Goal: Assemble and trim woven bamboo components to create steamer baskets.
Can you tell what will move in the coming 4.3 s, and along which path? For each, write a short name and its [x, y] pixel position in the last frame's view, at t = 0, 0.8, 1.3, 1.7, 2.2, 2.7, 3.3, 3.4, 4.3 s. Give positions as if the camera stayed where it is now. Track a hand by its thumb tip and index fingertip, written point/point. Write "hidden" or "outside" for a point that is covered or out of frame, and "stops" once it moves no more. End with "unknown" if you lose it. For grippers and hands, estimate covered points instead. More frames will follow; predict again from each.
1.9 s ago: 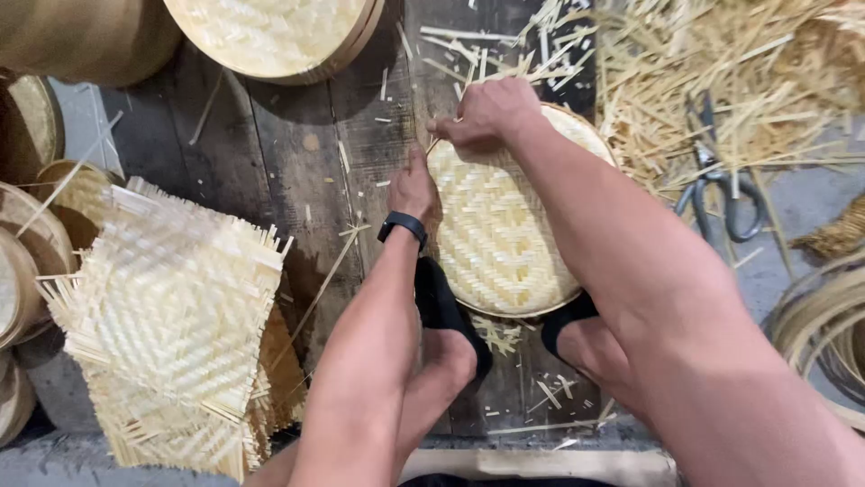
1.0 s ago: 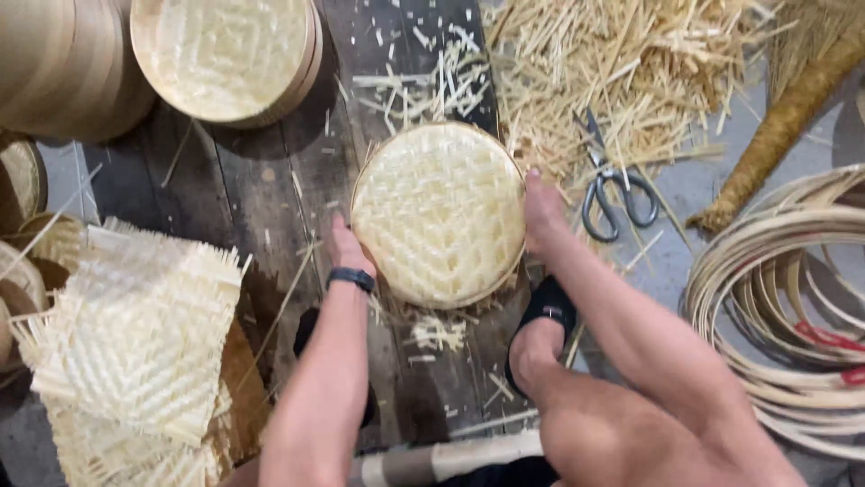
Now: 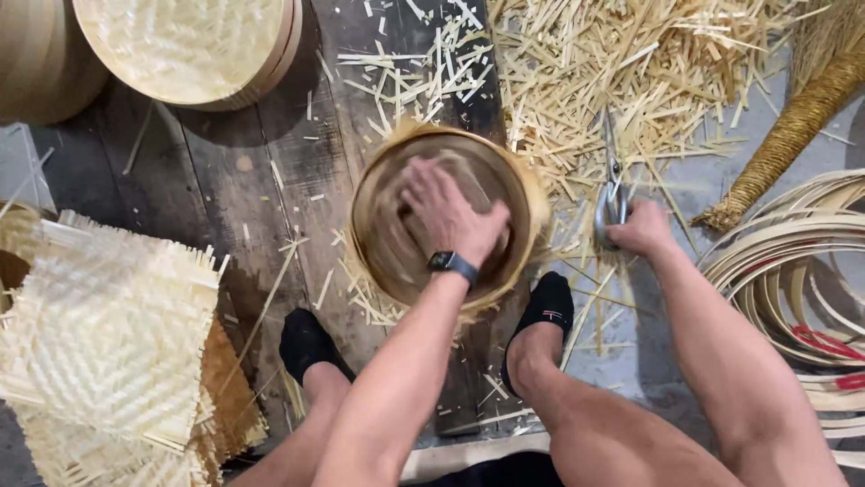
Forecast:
round woven bamboo basket tray: [443, 216] [427, 218] [431, 220] [425, 219] stops
round wooden mold with handle frame: [441, 216] [427, 218] [431, 220] [425, 219] stops
large metal scissors: [612, 187] [542, 173] [512, 161] [506, 154] [516, 157] [508, 151] [511, 153] [527, 160] [508, 154]
left hand: [496, 198]/[419, 159] [484, 236]/[458, 169] [471, 258]/[478, 193] [452, 276]/[480, 219] [481, 233]/[435, 192] [475, 261]/[451, 203] [444, 290]/[452, 228] [429, 296]/[450, 234] [458, 251]/[440, 182]
right hand: [609, 230]/[621, 223] [545, 188]/[576, 169] [520, 171]/[548, 141] [516, 173]/[551, 147] [526, 182]/[556, 149] [518, 176]/[564, 154] [533, 167]/[536, 145] [558, 178]/[569, 164] [534, 178]/[549, 153]

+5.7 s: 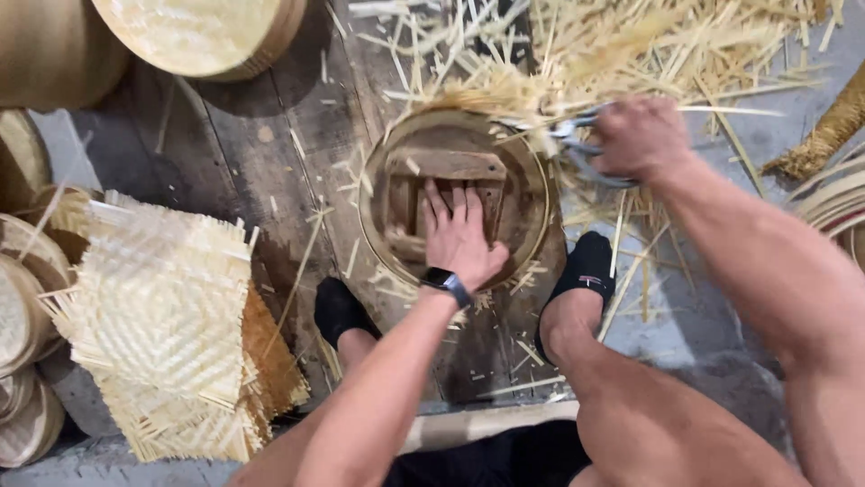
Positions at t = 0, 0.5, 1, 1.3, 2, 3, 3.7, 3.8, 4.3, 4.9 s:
round woven bamboo basket tray: [456, 199] [454, 203] [455, 204] [455, 203] [473, 199] [455, 230] [460, 206] [455, 214] [446, 324] [312, 246]
round wooden mold with handle frame: [456, 200] [456, 204] [457, 203] [457, 204] [466, 212] [457, 221] [467, 193] [463, 198] [515, 223] [535, 209]
large metal scissors: [557, 131] [573, 134] [574, 130] [539, 124] [663, 136] stops
left hand: [496, 244]/[461, 186] [471, 269]/[478, 199] [446, 281]/[480, 215] [445, 276]/[484, 215] [498, 114]/[489, 115] [381, 172]/[376, 170] [427, 275]/[417, 279] [424, 275]/[416, 279] [439, 263]/[409, 226] [182, 136]/[228, 141]
right hand: [594, 154]/[610, 140] [605, 152]/[623, 127] [605, 142]/[624, 141] [558, 148]/[594, 120] [574, 197]/[599, 184] [541, 249]/[543, 235] [546, 239]/[558, 234] [544, 243]/[556, 232] [571, 163]/[516, 143] [594, 179]/[549, 186]

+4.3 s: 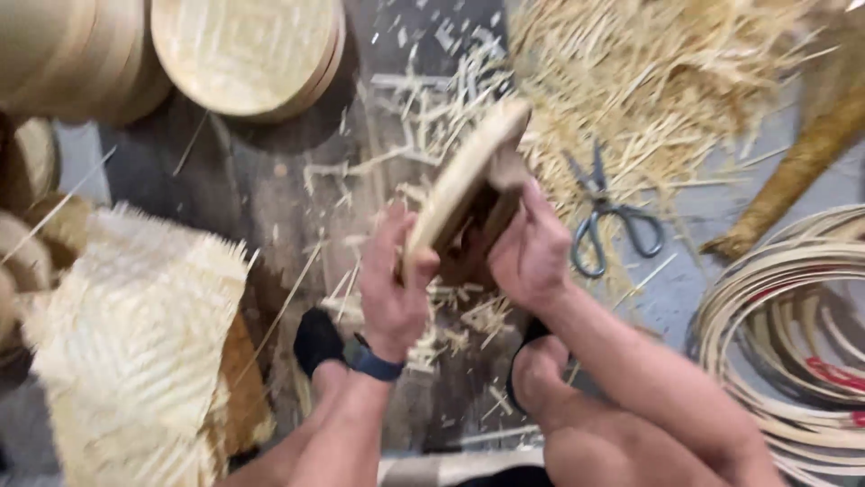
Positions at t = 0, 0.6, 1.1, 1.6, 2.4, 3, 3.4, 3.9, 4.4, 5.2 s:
round woven bamboo basket tray: [459, 183] [387, 135] [444, 195] [312, 108] [93, 18] [166, 136] stops
round wooden mold with handle frame: [489, 210] [500, 242] [465, 237] [426, 233] [426, 233] [426, 233] [426, 233] hidden hidden hidden
square woven bamboo mat: [135, 325] [135, 325] [135, 325] [135, 325] [135, 325] [111, 297] outside [432, 223] [421, 226] [419, 234]
left hand: [427, 250]/[406, 217] [226, 136]/[255, 151] [529, 230]/[501, 210] [370, 224]/[383, 204] [281, 129]/[245, 83] [135, 312]/[147, 337] outside [469, 335]/[471, 301] [364, 254]/[352, 257] [362, 261]/[346, 254]
right hand: [529, 180]/[490, 168] [547, 227]/[511, 233] [549, 283]/[537, 294] [543, 286]/[532, 297] [538, 284]/[530, 294] [540, 279]/[533, 290] [540, 272]/[532, 283] [522, 228]/[533, 222] [461, 258]/[469, 207] [440, 290]/[434, 243]

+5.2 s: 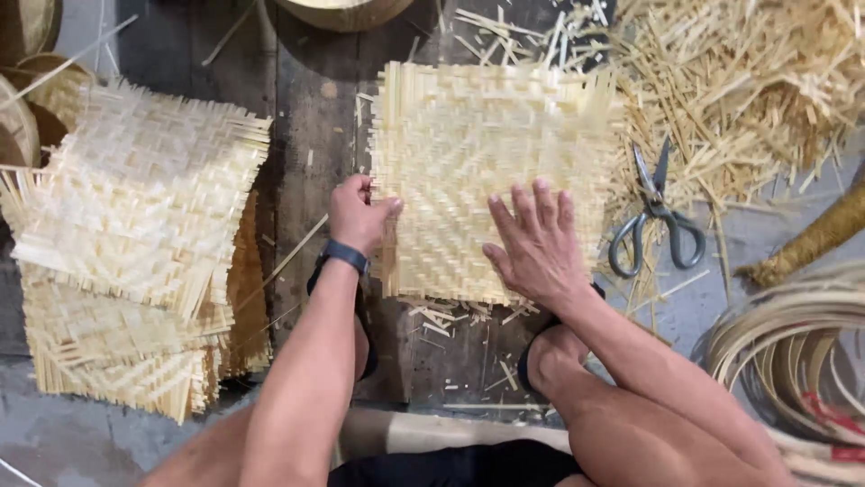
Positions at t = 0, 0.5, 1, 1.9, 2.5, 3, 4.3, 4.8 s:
square woven bamboo mat: [493, 183] [480, 170] [505, 191] stops
bamboo hoop: hidden outside outside outside [772, 198] [563, 172] [492, 192] [490, 191]
left hand: [396, 198]/[379, 186] [387, 192]/[363, 179] [397, 195]/[339, 154] outside [488, 59]/[502, 127] [368, 109]/[384, 142] [401, 198]/[393, 191] [397, 200]/[387, 191]
right hand: [487, 249]/[495, 198] [773, 364]/[855, 361] outside outside outside [785, 153]/[761, 114] [584, 173]/[593, 170] [585, 176]/[593, 176]

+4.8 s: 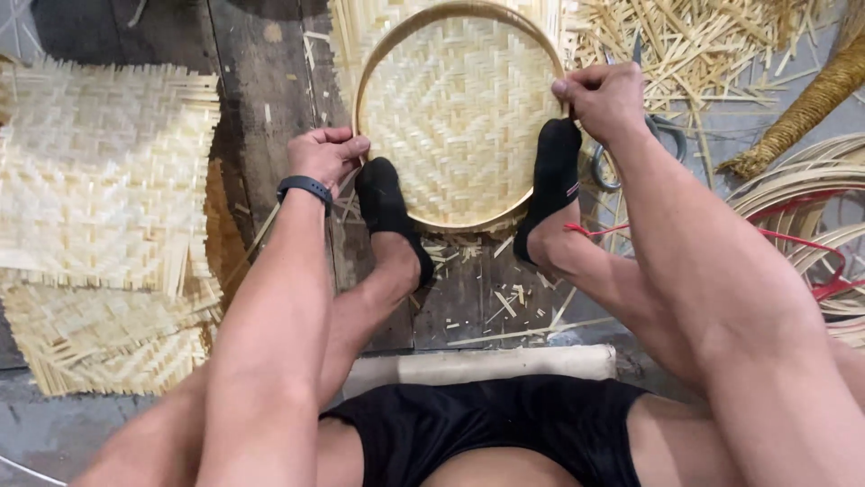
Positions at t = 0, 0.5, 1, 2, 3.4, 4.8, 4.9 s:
large metal scissors: [649, 129] [649, 129] [649, 129] [649, 129] [610, 122] [582, 117] [578, 100]
square woven bamboo mat: [459, 115] [491, 81] [481, 113] [444, 100] [484, 124] stops
bamboo hoop: [461, 115] [488, 94] [478, 112] [443, 103] [481, 126] stops
left hand: [363, 139]/[351, 130] outside outside/[448, 14] [314, 33]/[322, 50] [549, 101]/[463, 71] [514, 167]/[518, 96] [512, 169]/[517, 97]
right hand: [560, 83]/[568, 82] [430, 213]/[434, 149] outside [636, 3]/[651, 20] [600, 170]/[636, 146] [589, 138]/[606, 131] [569, 122]/[601, 106]

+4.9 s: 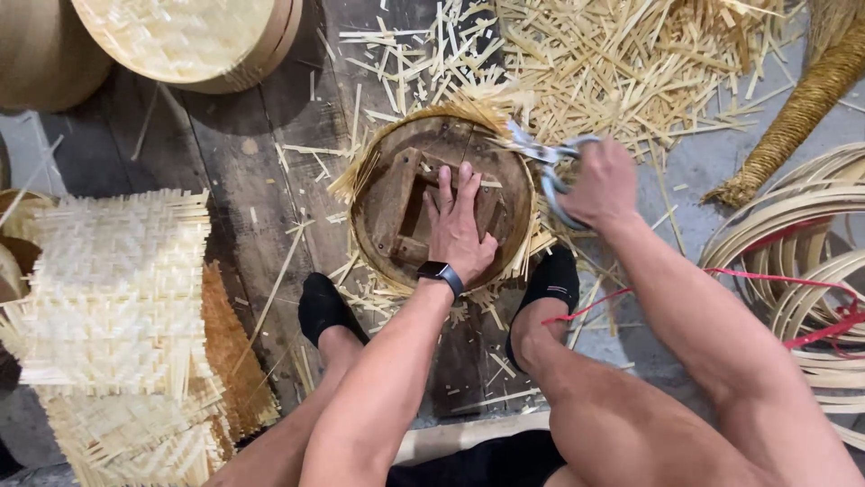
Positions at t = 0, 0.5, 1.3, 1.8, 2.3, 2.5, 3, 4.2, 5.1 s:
large metal scissors: [550, 156] [532, 146] [534, 149] [525, 145] [514, 136] [545, 145] [525, 144] [504, 137] [520, 142]
left hand: [487, 236]/[475, 172] [463, 253]/[480, 194] [480, 242]/[445, 182] [465, 261]/[455, 189] [445, 274]/[462, 203] [429, 255]/[460, 206] [486, 224]/[432, 159] [438, 276]/[481, 208] [480, 262]/[463, 196]
right hand: [548, 175]/[580, 154] [542, 163]/[570, 145] [541, 170]/[569, 143] [539, 157]/[565, 133] [540, 161]/[562, 131] [569, 164]/[590, 165] [539, 165]/[568, 153] [533, 153]/[557, 128] [533, 165]/[565, 136]

